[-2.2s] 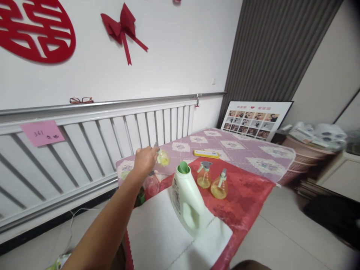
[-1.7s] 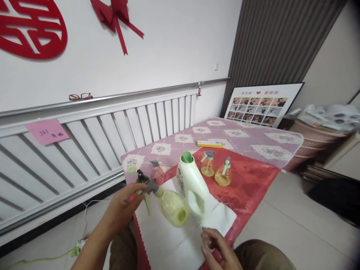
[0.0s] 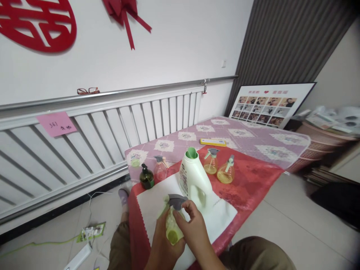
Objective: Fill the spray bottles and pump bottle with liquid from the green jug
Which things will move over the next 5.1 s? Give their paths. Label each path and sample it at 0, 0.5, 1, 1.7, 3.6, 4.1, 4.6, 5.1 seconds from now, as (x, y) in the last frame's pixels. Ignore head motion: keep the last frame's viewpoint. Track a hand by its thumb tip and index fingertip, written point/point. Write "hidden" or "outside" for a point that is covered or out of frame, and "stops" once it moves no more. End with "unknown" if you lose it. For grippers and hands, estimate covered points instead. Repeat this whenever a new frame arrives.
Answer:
gray trigger spray head: (177, 201) (179, 204) (184, 203) (175, 193) (146, 194) stops
right hand: (175, 210)/(181, 208) (177, 210)/(177, 207) (176, 213)/(177, 206) (174, 207)/(174, 199) (148, 196)/(148, 193) (155, 194)/(151, 186) (203, 208)/(203, 205) (201, 192)/(202, 188)

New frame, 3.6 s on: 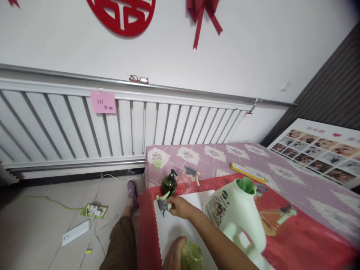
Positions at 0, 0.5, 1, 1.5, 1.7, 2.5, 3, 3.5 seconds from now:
yellow-green spray bottle: hidden (190, 262) (185, 260) (185, 255) (187, 255) (192, 231) (188, 227) (189, 228)
pale green jug: (237, 216) (237, 216) (237, 216) (238, 225) (236, 223) (235, 219) (259, 233) outside
right hand: (166, 207)/(166, 203) (176, 210)/(173, 199) (252, 269)/(248, 262) (246, 241)/(243, 233) (244, 241)/(243, 233) (242, 230)/(244, 230) (273, 231)/(272, 227) (278, 248)/(273, 245)

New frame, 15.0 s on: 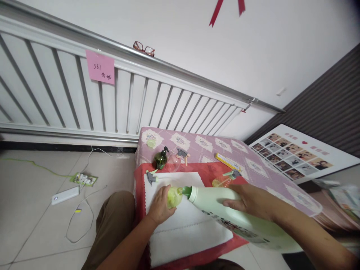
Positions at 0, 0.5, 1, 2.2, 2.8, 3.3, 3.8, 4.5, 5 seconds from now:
gray trigger spray head: (151, 177) (151, 177) (151, 177) (151, 177) (151, 174) (212, 166) (200, 175) (185, 182) (185, 185)
pale green jug: (235, 214) (233, 207) (231, 201) (214, 184) stops

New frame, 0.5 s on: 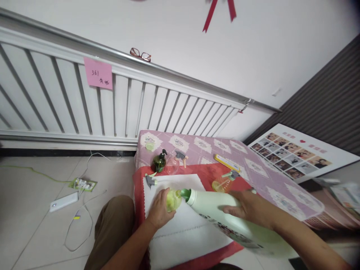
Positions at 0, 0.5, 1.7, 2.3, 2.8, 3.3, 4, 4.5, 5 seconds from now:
gray trigger spray head: (150, 181) (150, 181) (150, 181) (149, 177) (209, 167) (198, 177) (184, 184) (184, 188) (182, 188)
pale green jug: (231, 208) (229, 202) (212, 185) stops

